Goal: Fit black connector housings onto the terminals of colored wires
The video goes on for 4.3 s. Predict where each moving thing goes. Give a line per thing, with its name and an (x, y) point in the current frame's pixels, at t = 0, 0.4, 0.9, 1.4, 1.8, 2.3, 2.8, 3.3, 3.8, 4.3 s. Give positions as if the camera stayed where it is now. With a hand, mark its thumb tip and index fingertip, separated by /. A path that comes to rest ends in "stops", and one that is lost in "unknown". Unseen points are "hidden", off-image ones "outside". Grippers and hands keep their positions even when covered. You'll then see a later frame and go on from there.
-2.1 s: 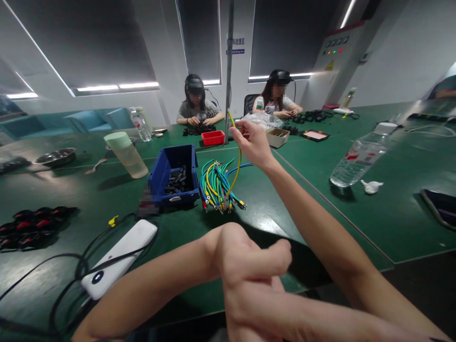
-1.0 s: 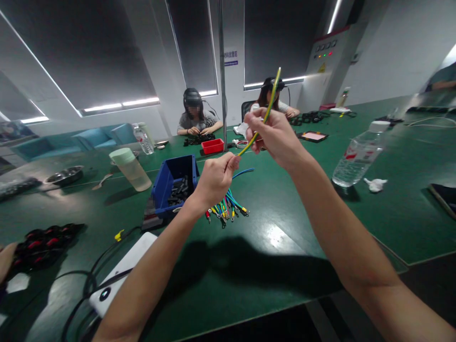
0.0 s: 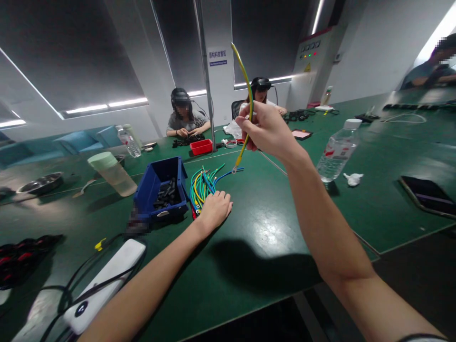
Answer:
yellow-green wire with terminal: (252, 107) (251, 99) (225, 137) (230, 189) (232, 192) (236, 187) (237, 186) (235, 185) (229, 195) (234, 192)
black connector housing: hidden hidden hidden hidden hidden hidden (161, 167) (213, 209) (208, 210) hidden
left hand: (233, 204)/(228, 202) (231, 201)/(226, 200) (161, 162)/(158, 162) (174, 195)/(174, 190) (178, 193)/(179, 190) (172, 187)/(174, 184) (164, 172)/(161, 169) (220, 211)/(222, 209) (214, 204)/(218, 208) unknown
right hand: (237, 121)/(236, 119) (232, 122)/(233, 114) (218, 151)/(218, 153) (217, 193)/(225, 186) (224, 191)/(228, 188) (216, 197)/(229, 187) (222, 191)/(226, 190) (222, 189)/(225, 190) (216, 198)/(225, 191) (221, 195)/(230, 188)

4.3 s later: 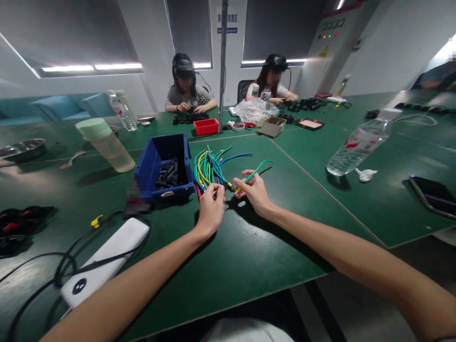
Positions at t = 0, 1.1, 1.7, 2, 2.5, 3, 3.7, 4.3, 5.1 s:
yellow-green wire with terminal: (250, 178) (275, 171) (263, 171) stops
black connector housing: hidden (213, 193) (218, 196) (223, 193) (224, 193) (224, 193) stops
right hand: (237, 180)/(244, 174) (237, 182)/(245, 176) (237, 181)/(245, 181) (236, 182)/(244, 181) stops

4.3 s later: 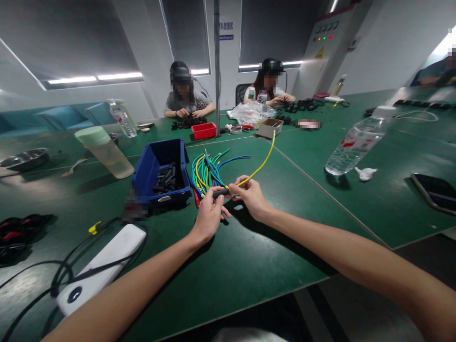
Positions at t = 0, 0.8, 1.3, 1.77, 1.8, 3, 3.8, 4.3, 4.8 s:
yellow-green wire with terminal: (258, 170) (256, 169) (255, 170) (255, 171) (254, 171) (251, 173) (250, 175) stops

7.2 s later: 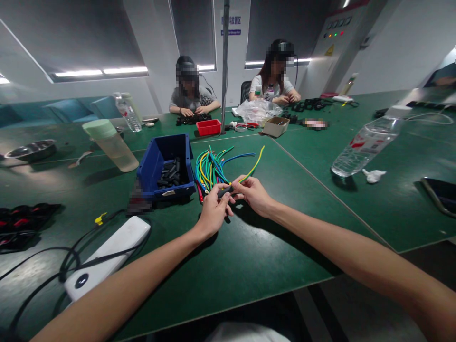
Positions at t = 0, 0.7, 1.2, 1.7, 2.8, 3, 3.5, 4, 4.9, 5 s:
right hand: (234, 184)/(234, 187) (237, 179)/(237, 181) (237, 179)/(237, 180) (236, 181)/(235, 183) (235, 181)/(235, 181) (236, 181)/(237, 178) stops

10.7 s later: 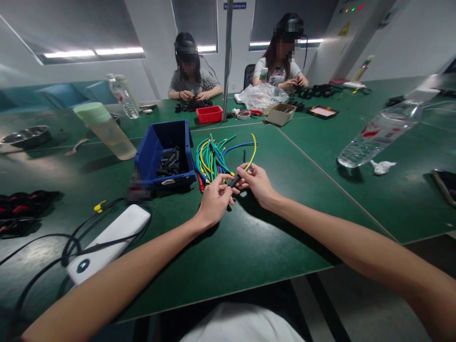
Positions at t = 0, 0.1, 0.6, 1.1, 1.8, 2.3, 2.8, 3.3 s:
yellow-green wire with terminal: (249, 164) (250, 165) (255, 156) (255, 152) (271, 137) (293, 133) (280, 138) (278, 145)
black connector housing: (233, 181) (234, 181) (235, 180) (236, 178) (249, 164) (271, 156) stops
left hand: (233, 187)/(235, 181) (233, 187)/(235, 181) (235, 188)/(237, 179) (233, 188)/(238, 176) (234, 200)/(244, 192) (225, 191)/(229, 182) (221, 191)/(229, 182) (227, 191)/(235, 185)
right hand: (238, 169)/(240, 170) (238, 169)/(240, 170) (239, 169)/(243, 165) (239, 167)/(243, 160) (254, 153)/(260, 145) (275, 147)/(278, 147) (272, 150)/(274, 152) (273, 151)/(275, 152)

